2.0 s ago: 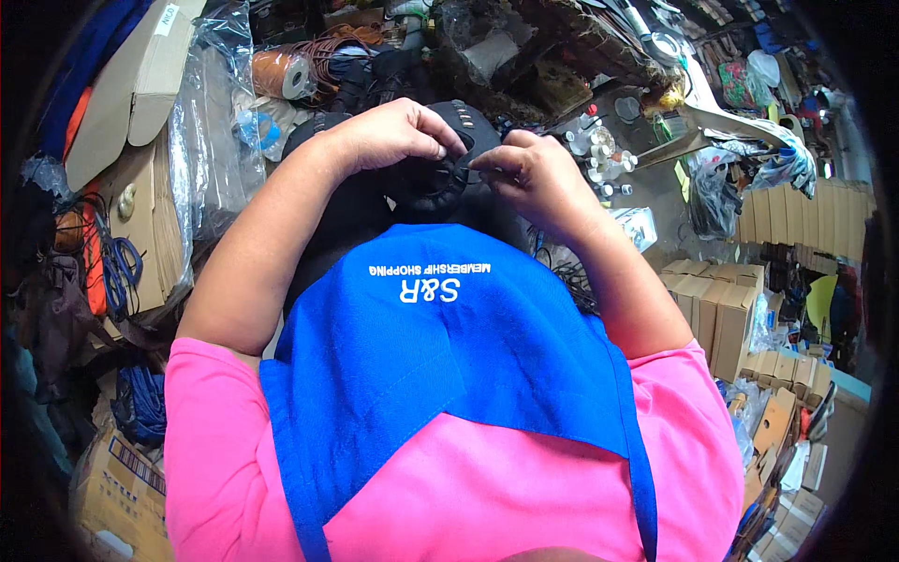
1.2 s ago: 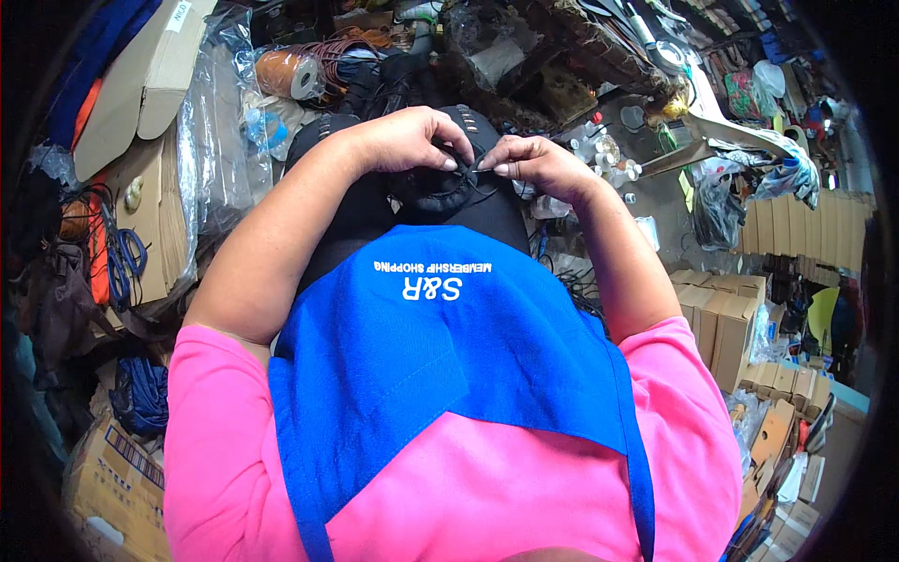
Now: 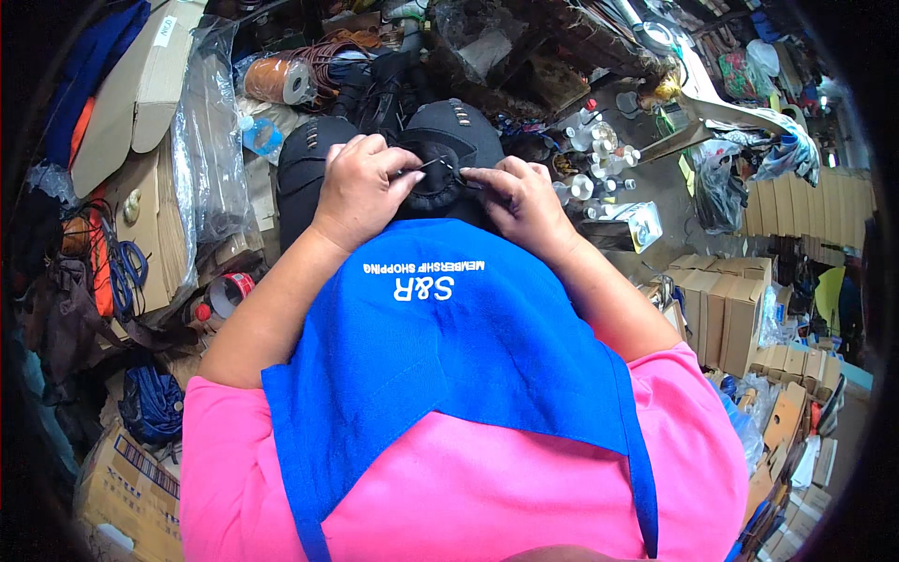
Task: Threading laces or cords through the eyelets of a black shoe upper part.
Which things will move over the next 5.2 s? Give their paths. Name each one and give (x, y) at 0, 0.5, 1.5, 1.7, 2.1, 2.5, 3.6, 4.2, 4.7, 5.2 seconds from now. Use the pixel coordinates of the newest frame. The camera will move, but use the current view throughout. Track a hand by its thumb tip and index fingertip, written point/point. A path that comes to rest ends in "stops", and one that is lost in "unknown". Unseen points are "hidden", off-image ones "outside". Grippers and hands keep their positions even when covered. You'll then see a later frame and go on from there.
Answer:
black cord with needle tips: (440, 163) (445, 172) (448, 174) (447, 174) (452, 175) (451, 171) (455, 164) (457, 165) (469, 164) (472, 161)
left hand: (406, 174)/(416, 160) (414, 175)/(423, 164) (416, 177)/(429, 167) (417, 178)/(429, 167) (429, 177)/(443, 167) (422, 173)/(437, 165) (427, 174)/(420, 168) (424, 166)/(415, 165) (433, 173)/(429, 165) (442, 181)/(446, 144)
right hand: (489, 201)/(467, 175) (493, 177)/(471, 171) (490, 179)/(471, 172) (489, 178)/(471, 172) (488, 182)/(467, 172) (489, 186)/(468, 171) (476, 171)/(484, 169) (479, 177)/(475, 166) (500, 176)/(496, 172) (475, 171)/(478, 167)

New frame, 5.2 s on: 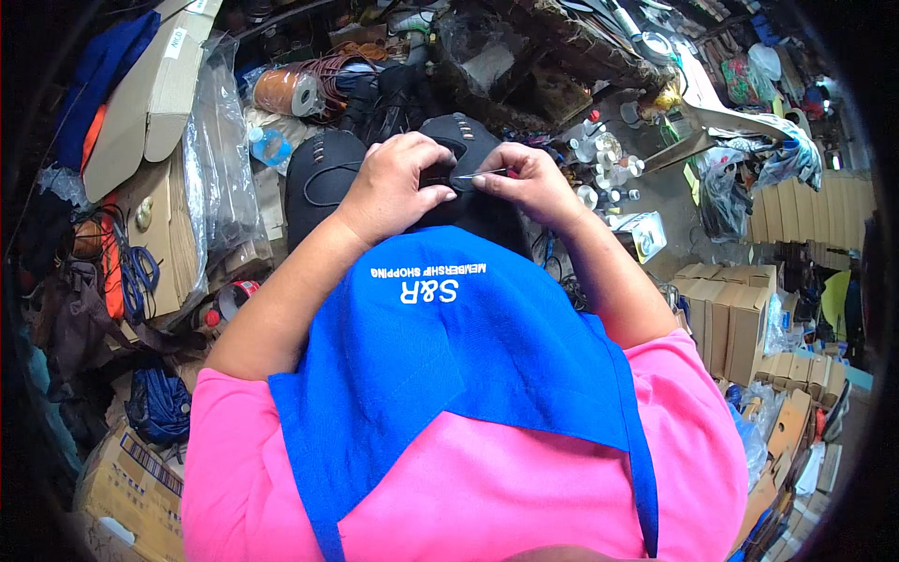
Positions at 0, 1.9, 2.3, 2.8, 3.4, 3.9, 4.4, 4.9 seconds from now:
black shoe upper: (447, 180) (451, 188) (429, 177) (429, 177) (429, 177) (438, 187) (436, 192) (433, 197)
black cord with needle tips: (475, 174) (456, 171) (441, 181) (435, 185) (446, 174) (463, 165) (459, 182) (459, 183)
left hand: (445, 195)/(449, 158) (432, 184)/(432, 177) (316, 205)/(323, 194) (335, 146)/(353, 168) (153, 161)/(151, 141) (439, 170)/(440, 159) (447, 178)/(456, 174) (440, 189)/(461, 178)
right hand: (477, 184)/(481, 180) (493, 183)/(484, 177) (537, 181)/(530, 174) (500, 139)/(487, 155) (582, 208)/(576, 197) (486, 163)/(477, 156) (476, 187)/(473, 176) (488, 194)/(482, 193)

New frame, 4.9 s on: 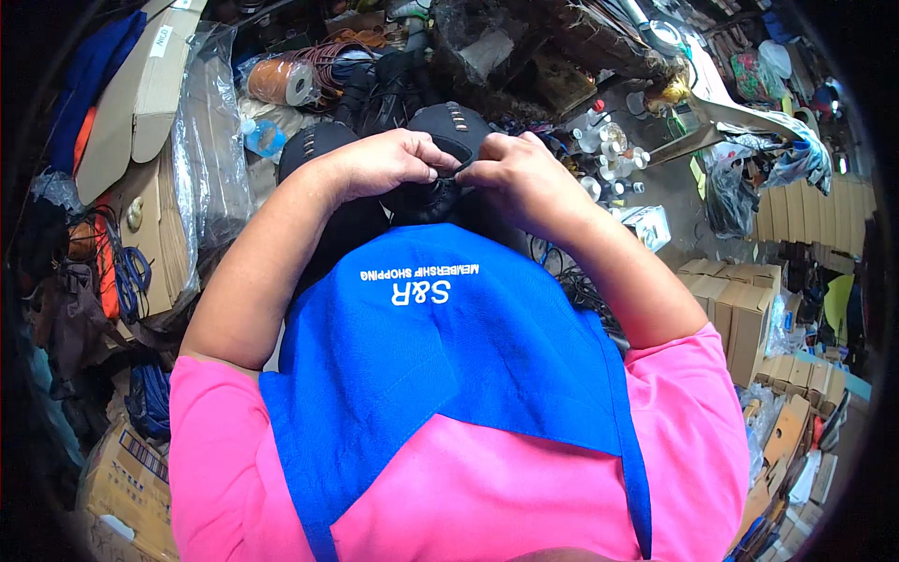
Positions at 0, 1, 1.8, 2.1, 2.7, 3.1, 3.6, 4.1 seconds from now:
black shoe upper: (424, 192) (427, 177) (406, 148) (406, 148) (416, 166) (435, 166) (426, 175) (426, 174)
black cord with needle tips: (452, 177) (469, 160) (416, 118) (407, 141) (423, 129) (450, 138) (434, 143) (456, 177)
left hand: (433, 183)/(456, 171) (388, 209)/(389, 169) (321, 78)/(317, 129) (295, 93)/(298, 134) (396, 198)/(409, 173) (404, 198)/(409, 174) (410, 213)/(417, 185) (404, 207)/(411, 187)
right hand: (484, 188)/(477, 187) (480, 168)/(485, 155) (510, 90)/(501, 98) (518, 106)/(510, 117) (437, 149)/(444, 130) (464, 148)/(476, 167) (456, 156)/(474, 158) (499, 192)/(520, 196)

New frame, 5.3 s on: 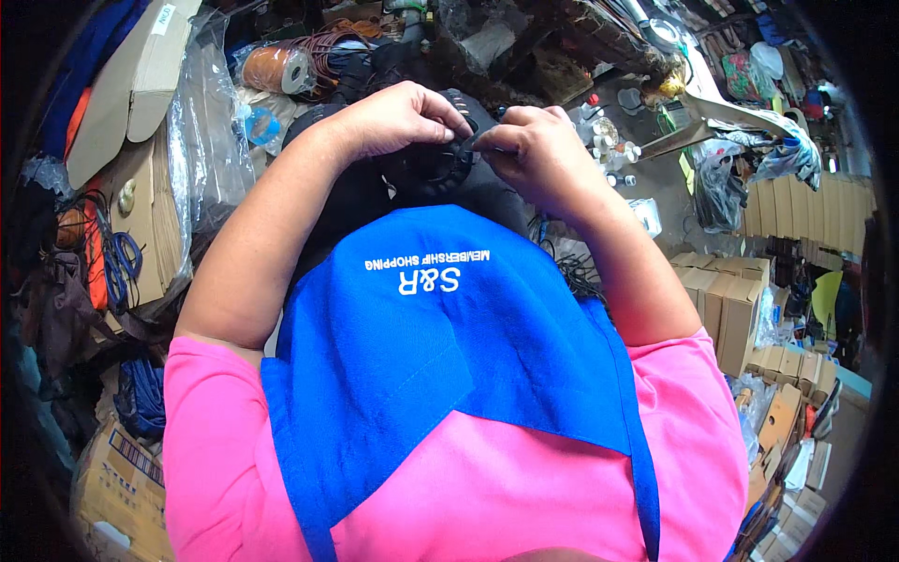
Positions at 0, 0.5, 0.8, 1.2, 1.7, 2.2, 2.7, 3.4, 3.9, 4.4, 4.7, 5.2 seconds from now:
black shoe upper: (431, 160) (440, 160) (433, 162) (442, 158) (444, 163) (444, 161) (447, 162) (447, 159) (441, 157) (449, 158) (453, 153) (433, 160)
black cord with needle tips: (471, 146) (484, 146) (470, 147) (453, 152) (451, 157) (452, 158) (457, 158) (460, 156) (464, 152) (489, 153) (493, 141) (444, 155)
left hand: (448, 140)/(466, 135) (453, 149)/(471, 138) (446, 148)/(460, 138) (400, 157)/(430, 140) (420, 160)/(435, 149) (418, 156)/(433, 151) (426, 160)/(442, 150) (440, 165)/(445, 152) (423, 158)/(420, 151) (447, 152)/(444, 144) (447, 157)/(444, 147) (407, 166)/(412, 161)
right hand: (500, 161)/(485, 145) (498, 151)/(484, 146) (480, 153)/(471, 147) (494, 182)/(477, 158) (494, 168)/(474, 152) (492, 159)/(475, 155) (493, 168)/(472, 157) (475, 168)/(468, 158) (493, 163)/(498, 156) (510, 202)/(518, 192) (529, 119)/(535, 108) (487, 163)/(472, 154)

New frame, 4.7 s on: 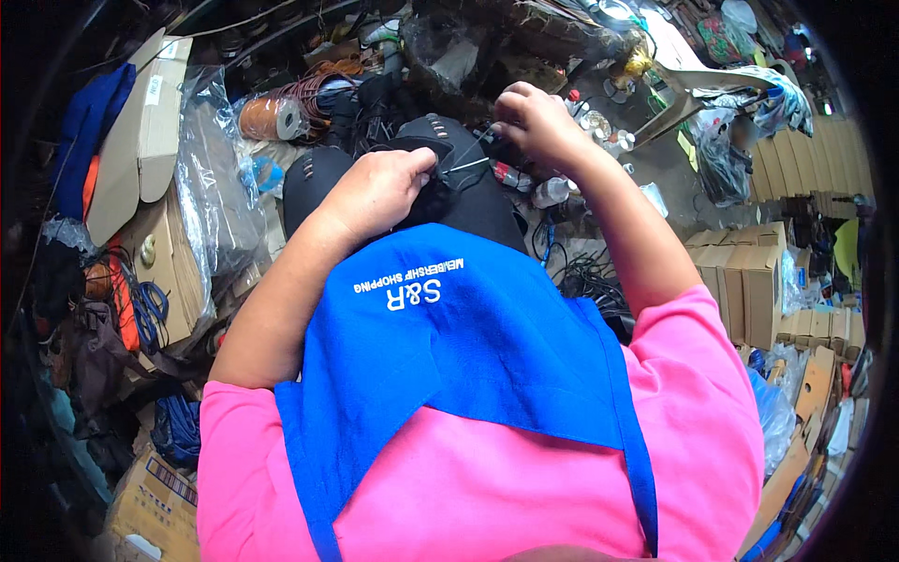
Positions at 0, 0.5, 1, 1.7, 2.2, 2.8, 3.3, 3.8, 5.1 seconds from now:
black shoe upper: (433, 176) (417, 186) (406, 177) (406, 177) (415, 188) (415, 194) (411, 202) (413, 189) (394, 170)
black cord with needle tips: (466, 157) (423, 180) (381, 167) (393, 183) (444, 163) (441, 179) (439, 183) (430, 179) (388, 165)
left hand: (425, 181)/(421, 172) (392, 196)/(395, 190) (266, 154)/(278, 147) (53, 293)/(53, 279) (424, 168)/(425, 152) (432, 178)/(440, 172) (428, 191)/(450, 181) (410, 182)/(415, 169) (281, 121)/(281, 165)
right hand: (497, 129)/(501, 118) (465, 180)/(450, 173) (466, 87)/(452, 99) (624, 182)/(623, 174) (470, 156)/(459, 150) (462, 183)/(458, 174) (468, 189)/(460, 185) (460, 168)/(451, 157) (526, 87)/(533, 136)

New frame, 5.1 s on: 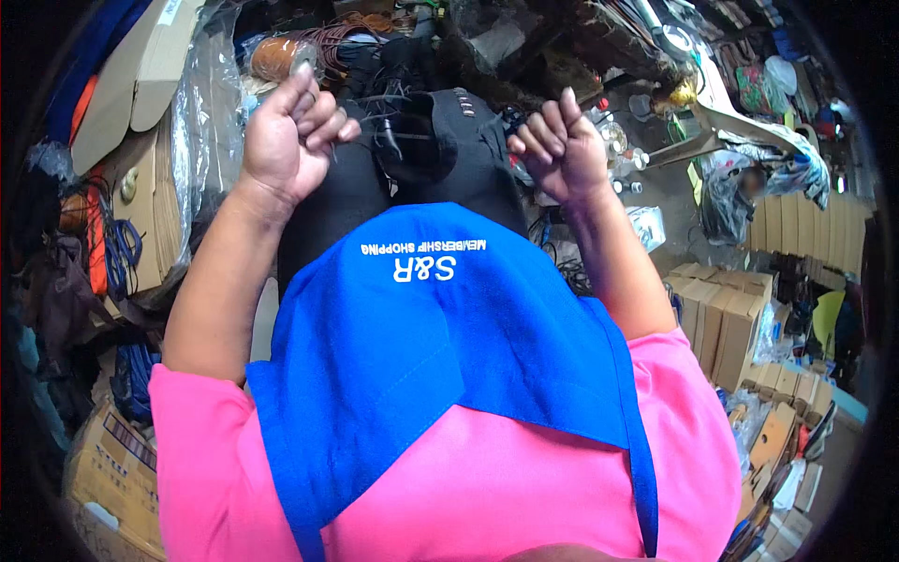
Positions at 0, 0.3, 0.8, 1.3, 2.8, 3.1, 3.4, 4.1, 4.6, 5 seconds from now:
black shoe upper: (417, 140) (417, 140) (430, 153) (449, 161) (423, 158) (428, 163) stops
black cord with needle tips: (414, 135) (452, 140) (440, 132) (453, 144) (486, 170) (476, 157) (474, 161) (476, 155) (476, 157) (478, 163)
left hand: (307, 63)/(297, 112) (280, 90)/(296, 111) (401, 188)/(416, 163) (414, 199)/(424, 170) (443, 136)/(449, 125) (456, 145)/(463, 141) (452, 147)/(470, 143) (461, 149)/(474, 143) (452, 157)/(470, 150) (454, 153)/(470, 151)
right hand: (574, 90)/(569, 141) (561, 149)/(549, 146) (454, 149)/(468, 133) (479, 145)/(474, 155) (536, 185)/(531, 180) (519, 187)/(488, 157) (518, 184)/(491, 159) (506, 171)/(490, 155) (506, 167)/(493, 156) (508, 183)/(488, 165)

